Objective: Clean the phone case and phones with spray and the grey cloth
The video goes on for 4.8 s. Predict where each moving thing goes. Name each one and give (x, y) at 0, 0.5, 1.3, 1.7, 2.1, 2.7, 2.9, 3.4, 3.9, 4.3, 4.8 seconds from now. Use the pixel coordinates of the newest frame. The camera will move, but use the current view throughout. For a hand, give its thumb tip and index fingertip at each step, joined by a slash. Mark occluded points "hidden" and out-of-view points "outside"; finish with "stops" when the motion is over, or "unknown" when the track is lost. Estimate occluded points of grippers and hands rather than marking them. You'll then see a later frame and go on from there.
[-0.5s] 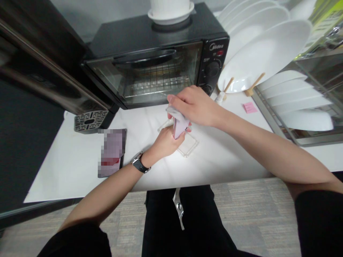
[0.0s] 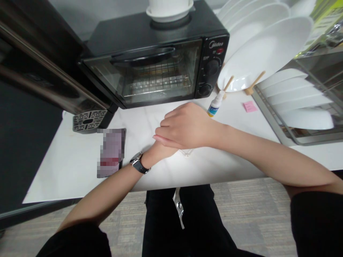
lilac smartphone with black screen: (177, 128) (174, 129) (200, 136) (197, 139) (203, 135) (205, 139) (200, 145) (195, 146) (205, 138) (204, 139) (198, 142)
grey cleaning cloth: (177, 115) (178, 115) hidden hidden hidden hidden (207, 144) (198, 148) (201, 145) (203, 142) (206, 139)
right hand: (153, 135)/(165, 136) (157, 106)/(174, 118) (176, 132)/(171, 117) (207, 122)/(199, 116) (173, 142)/(169, 128) (181, 145)/(176, 132) (205, 133)/(197, 133) (199, 136)/(193, 134) (176, 144)/(170, 129) (186, 140)/(180, 134) (205, 129)/(198, 131)

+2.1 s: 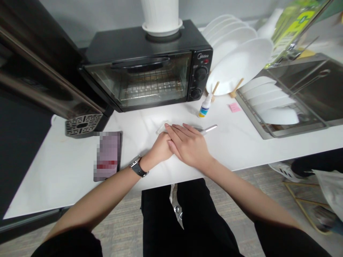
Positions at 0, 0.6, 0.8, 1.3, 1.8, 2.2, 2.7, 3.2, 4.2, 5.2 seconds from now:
lilac smartphone with black screen: (196, 133) (199, 137) (194, 142) (190, 144) (198, 136) (197, 137) (192, 139) (190, 139) (196, 134) (183, 140)
grey cleaning cloth: hidden hidden (200, 140) (193, 145) (195, 142) (197, 139) (199, 136) (196, 138) hidden (186, 137)
left hand: (179, 142)/(189, 141) (179, 145)/(183, 152) (188, 145)/(198, 146) (185, 145)/(193, 148) (179, 144)/(182, 148) (179, 144)/(183, 149) (186, 142)/(193, 144) (185, 142)/(190, 144) (175, 142)/(180, 145) (181, 141)/(179, 147)
right hand: (170, 140)/(165, 128) (178, 142)/(172, 132) (198, 131)/(191, 132) (193, 133)/(187, 133) (173, 142)/(166, 129) (182, 137)/(176, 133) (198, 128)/(192, 130) (194, 128)/(192, 132) (169, 138)/(161, 128) (182, 129)/(181, 131)

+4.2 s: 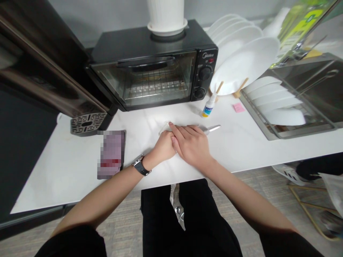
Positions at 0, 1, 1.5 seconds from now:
lilac smartphone with black screen: (199, 133) (186, 139) (170, 129)
grey cleaning cloth: hidden (189, 137) (185, 119)
left hand: (178, 141)/(182, 144) (184, 140)/(182, 146) (174, 129)/(168, 128)
right hand: (172, 137)/(164, 127) (186, 128)/(184, 130) (185, 109)/(169, 116)

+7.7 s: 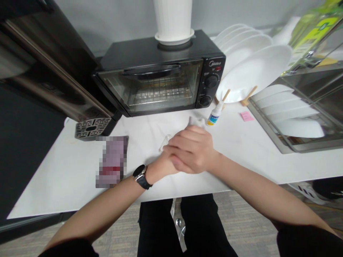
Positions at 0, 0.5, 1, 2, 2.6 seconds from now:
grey cleaning cloth: (197, 124) (202, 124) (209, 136) (209, 160) (190, 151)
right hand: (170, 154)/(168, 151) (167, 151)/(168, 149) (184, 170)/(190, 168) (203, 182)/(203, 158) (182, 179)/(179, 155)

